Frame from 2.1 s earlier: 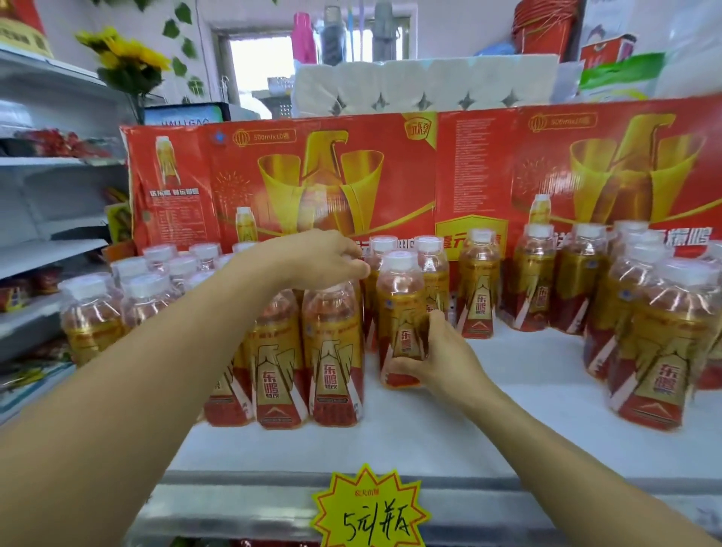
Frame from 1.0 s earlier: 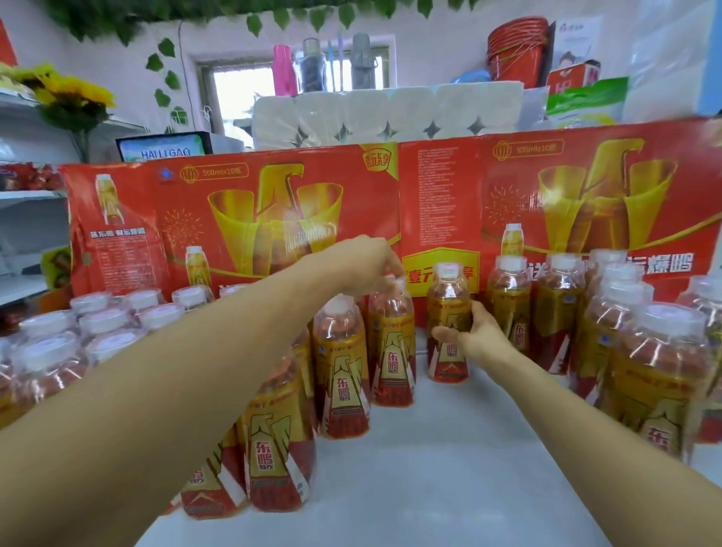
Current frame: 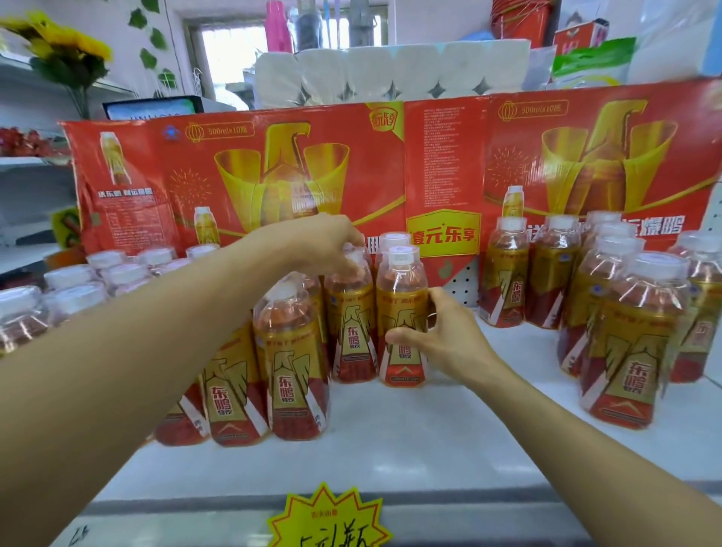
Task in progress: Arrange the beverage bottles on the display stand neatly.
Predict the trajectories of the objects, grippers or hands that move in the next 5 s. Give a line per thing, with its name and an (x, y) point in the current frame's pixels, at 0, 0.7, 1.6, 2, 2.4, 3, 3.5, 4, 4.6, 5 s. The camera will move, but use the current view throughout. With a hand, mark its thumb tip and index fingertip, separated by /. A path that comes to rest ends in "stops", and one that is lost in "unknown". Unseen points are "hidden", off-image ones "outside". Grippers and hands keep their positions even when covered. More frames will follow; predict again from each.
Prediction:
gold and red drink bottle: (351, 318) (365, 311) (365, 311) (365, 311) (365, 311) hidden hidden hidden hidden hidden
gold and red drink bottle: (403, 318) (407, 299) (407, 299) (407, 299) (407, 299) (407, 299) (407, 299) hidden hidden hidden
gold and red drink bottle: (634, 341) (634, 341) (606, 339) (450, 343) (376, 361) (369, 365) (351, 357) stops
gold and red drink bottle: (594, 307) (594, 307) (594, 307) (592, 309) (506, 342) (433, 357) (413, 347) (414, 344) (413, 342) (413, 351)
left hand: (364, 272)/(362, 237) (390, 265)/(386, 224) (659, 363)/(598, 309) (490, 362)/(443, 312) (416, 377)/(363, 326) (370, 388)/(357, 270) (350, 375)/(346, 259) (295, 405)/(298, 274) (328, 390)/(309, 253) (378, 330)/(364, 238)
right hand: (383, 332)/(406, 301) (424, 330)/(447, 281) (647, 309)/(658, 281) (574, 321)/(602, 294) (493, 366)/(515, 326) (416, 386)/(432, 344) (393, 381)/(428, 332) (398, 401)/(425, 347) (402, 399)/(426, 354) (418, 380)/(420, 346)

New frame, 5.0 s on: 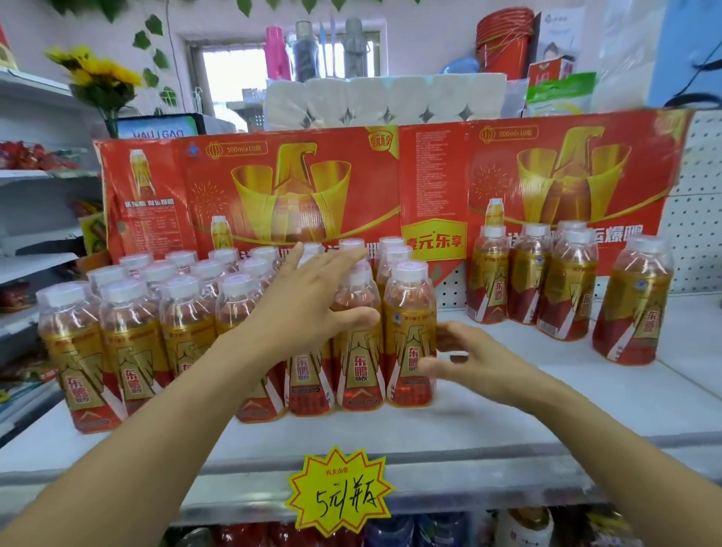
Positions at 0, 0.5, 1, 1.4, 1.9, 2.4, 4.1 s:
gold and red drink bottle: (487, 275) (487, 275) (487, 275) (487, 275) (487, 275) (498, 274) (425, 295)
left hand: (382, 312)/(369, 239) (377, 303)/(367, 248) (378, 302)/(369, 243) (378, 303)/(368, 249) (389, 283)/(369, 241) (551, 234)/(525, 205) (464, 246)/(428, 235)
right hand: (414, 358)/(415, 331) (389, 259)/(380, 242) (389, 215)/(383, 211) (379, 245)/(375, 241) (426, 215)/(419, 211) (590, 244)/(587, 227) (447, 322)/(447, 288)

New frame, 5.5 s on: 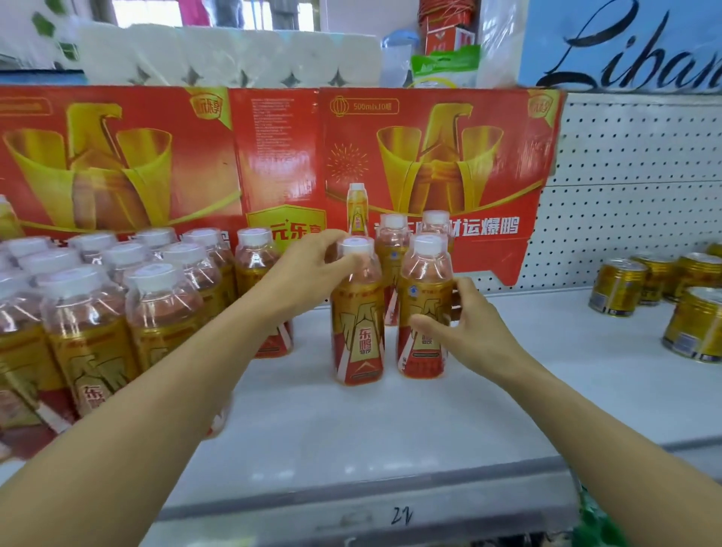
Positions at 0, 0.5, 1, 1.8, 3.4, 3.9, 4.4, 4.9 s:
gold and red drink bottle: (425, 307) (369, 306) (369, 306) (373, 305) (243, 356) stops
gold and red drink bottle: (358, 312) (300, 327) (270, 325) (231, 322) hidden hidden hidden hidden
gold and red drink bottle: (391, 265) (391, 265) (391, 265) (391, 265) (385, 271) (315, 297) (288, 307) (277, 297)
gold and red drink bottle: (437, 231) (437, 231) (437, 231) (437, 231) (437, 231) (437, 231) (437, 231) (426, 265)
left hand: (369, 251)/(362, 258) (303, 269)/(289, 224) (206, 343)/(185, 244) (208, 345)/(183, 246) (266, 269)/(265, 228) (261, 252)/(263, 240) (271, 226)/(264, 246) (288, 246)/(290, 253)
right hand: (409, 314)/(431, 282) (369, 307)/(396, 260) (268, 373)/(291, 329) (341, 340)/(382, 295) (381, 221)/(393, 198) (297, 254)/(329, 247) (287, 231)/(313, 237) (413, 228)/(422, 209)

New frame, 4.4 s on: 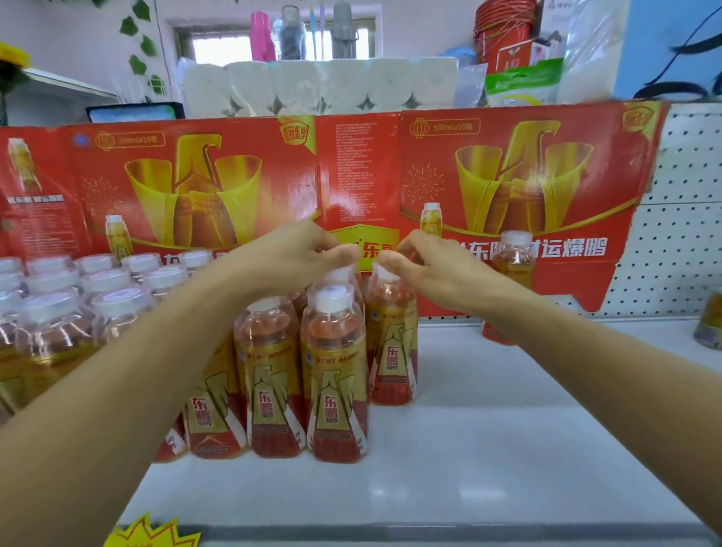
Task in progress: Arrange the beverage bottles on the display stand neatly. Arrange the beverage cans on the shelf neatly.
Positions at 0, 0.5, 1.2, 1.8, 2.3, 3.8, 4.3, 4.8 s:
gold and red drink bottle: (510, 284) (507, 289) (447, 376) (401, 367) (398, 367) (396, 362) (396, 362) hidden
left hand: (368, 250)/(355, 268) (386, 270)/(381, 276) (368, 369)/(363, 263) (357, 389)/(352, 274) (313, 443)/(291, 296) outside/(477, 430) outside outside
right hand: (378, 254)/(398, 259) (492, 250)/(500, 230) (440, 306)/(427, 272) (402, 412)/(415, 363) (346, 464)/(406, 372) (565, 521)/(561, 443) outside outside

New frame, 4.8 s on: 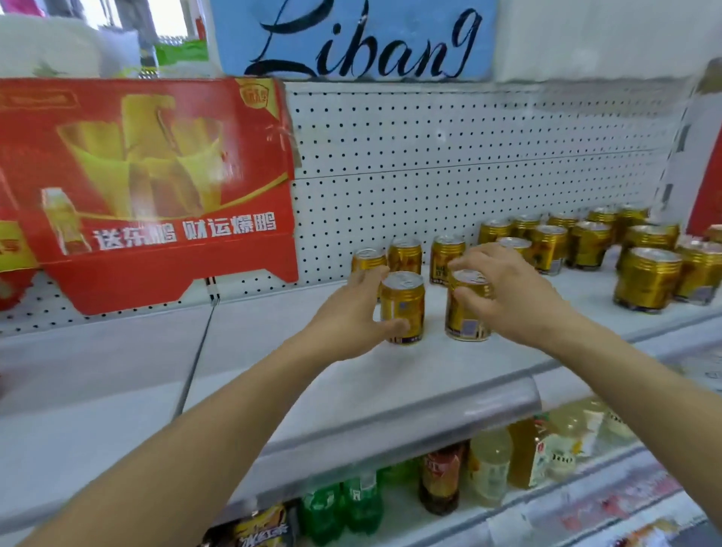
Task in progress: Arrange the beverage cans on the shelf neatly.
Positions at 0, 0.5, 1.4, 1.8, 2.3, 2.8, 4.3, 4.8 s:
gold Red Bull can: (402, 307) (346, 309) (299, 302) (281, 303) (282, 297) stops
gold Red Bull can: (368, 268) (368, 268) (357, 291) (330, 293) (332, 291) stops
gold Red Bull can: (405, 257) (405, 257) (405, 257) (405, 257) (405, 257) (388, 278) (387, 286) (386, 277)
gold Red Bull can: (448, 259) (448, 259) (448, 259) (448, 259) (448, 259) (448, 259) (432, 279) (434, 274)
gold Red Bull can: (514, 255) (514, 255) (514, 255) (514, 255) (514, 255) (514, 255) (514, 255) (532, 279)
left hand: (411, 320)/(388, 262) (355, 312)/(373, 277) (319, 284)/(309, 265) (300, 286)/(292, 266) (318, 277)/(300, 246) (343, 282)/(335, 256) (403, 269)/(391, 254) (510, 277)/(473, 246)
right hand: (455, 285)/(449, 260) (386, 251)/(366, 224) (343, 279)/(337, 265) (318, 285)/(310, 273) (362, 229)/(360, 208) (384, 274)/(364, 255) (433, 277)/(406, 259) (498, 261)/(481, 255)

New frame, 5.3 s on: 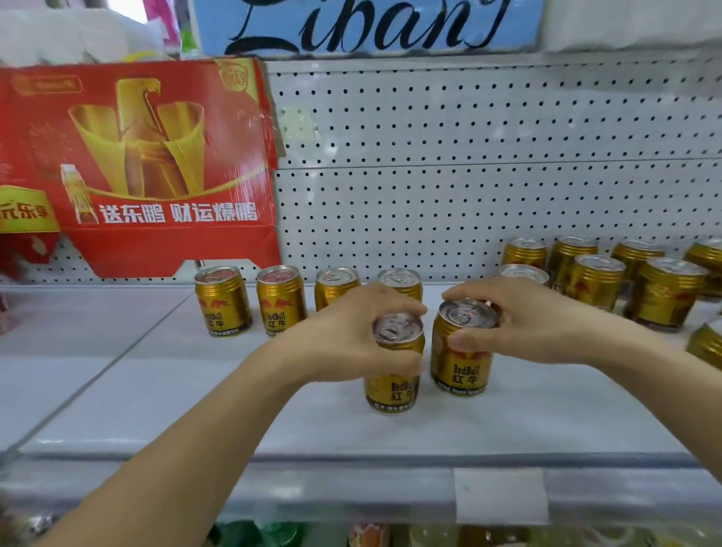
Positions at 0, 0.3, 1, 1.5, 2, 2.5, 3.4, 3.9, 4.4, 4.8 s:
gold Red Bull can: (394, 363) (322, 368) (203, 352) (195, 351) (186, 349) (182, 348) (173, 332) stops
gold Red Bull can: (463, 347) (409, 355) (277, 350) (276, 350) (264, 348) (262, 348) stops
gold Red Bull can: (523, 284) (523, 284) (523, 284) (523, 284) (523, 284) (523, 284) (515, 303) (508, 309) (362, 351) (333, 347)
left hand: (422, 359)/(431, 308) (334, 364)/(339, 299) (199, 345)/(216, 289) (194, 342)/(208, 287) (191, 340)/(210, 288) (191, 343)/(212, 289) (366, 309)/(372, 250) (330, 310)/(327, 264) (281, 326)/(289, 290) (282, 326)/(289, 290)
right hand: (444, 333)/(436, 291) (382, 342)/(378, 295) (235, 341)/(252, 290) (235, 343)/(251, 291) (223, 343)/(247, 288) (222, 344)/(250, 287) (469, 276)/(481, 257) (490, 296)/(499, 278) (312, 347)/(339, 307) (284, 340)/(306, 295)

